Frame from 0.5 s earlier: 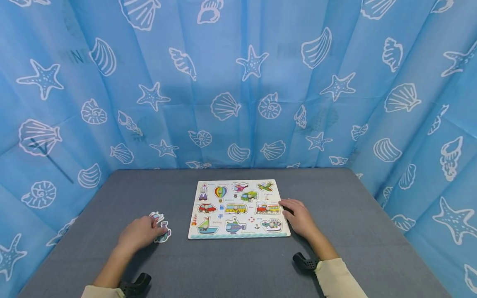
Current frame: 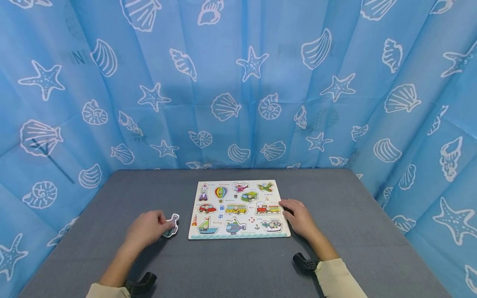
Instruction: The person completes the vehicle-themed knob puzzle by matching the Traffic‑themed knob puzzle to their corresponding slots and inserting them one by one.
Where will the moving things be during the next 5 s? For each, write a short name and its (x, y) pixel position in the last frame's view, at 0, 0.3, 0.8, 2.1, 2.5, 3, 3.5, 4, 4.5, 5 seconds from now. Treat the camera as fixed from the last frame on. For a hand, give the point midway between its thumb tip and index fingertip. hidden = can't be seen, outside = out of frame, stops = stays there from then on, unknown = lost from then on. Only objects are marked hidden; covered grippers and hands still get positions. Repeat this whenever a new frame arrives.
blue submarine puzzle piece: (170, 228) (174, 230) (175, 228) (200, 218) (213, 218) (228, 221) (236, 227) stops
left hand: (173, 227) (180, 226) (179, 229) (205, 213) (218, 215) (231, 218) (238, 222) (240, 223) (241, 224) (226, 219)

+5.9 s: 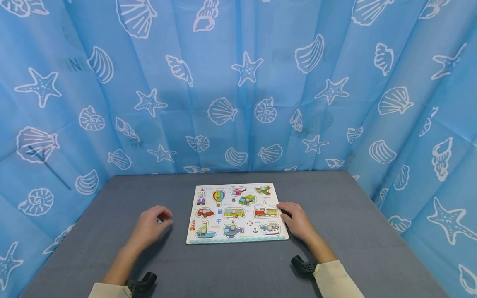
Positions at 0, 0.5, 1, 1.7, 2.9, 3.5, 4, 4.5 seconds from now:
pink helicopter puzzle piece: (153, 226) (153, 226) (153, 226) (152, 226) (155, 225) (168, 214) (185, 207) (201, 203)
left hand: (176, 220) (163, 224) (157, 226) (154, 227) (158, 224) (171, 215) (187, 209) (201, 204)

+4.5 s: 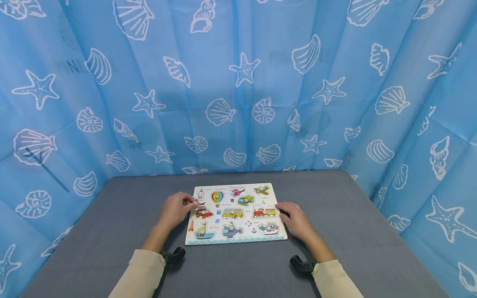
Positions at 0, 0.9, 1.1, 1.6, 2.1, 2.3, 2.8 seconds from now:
pink helicopter puzzle piece: (199, 204) (224, 195) (227, 194) (237, 192) stops
left hand: (200, 205) (226, 195) (231, 193) (239, 192) stops

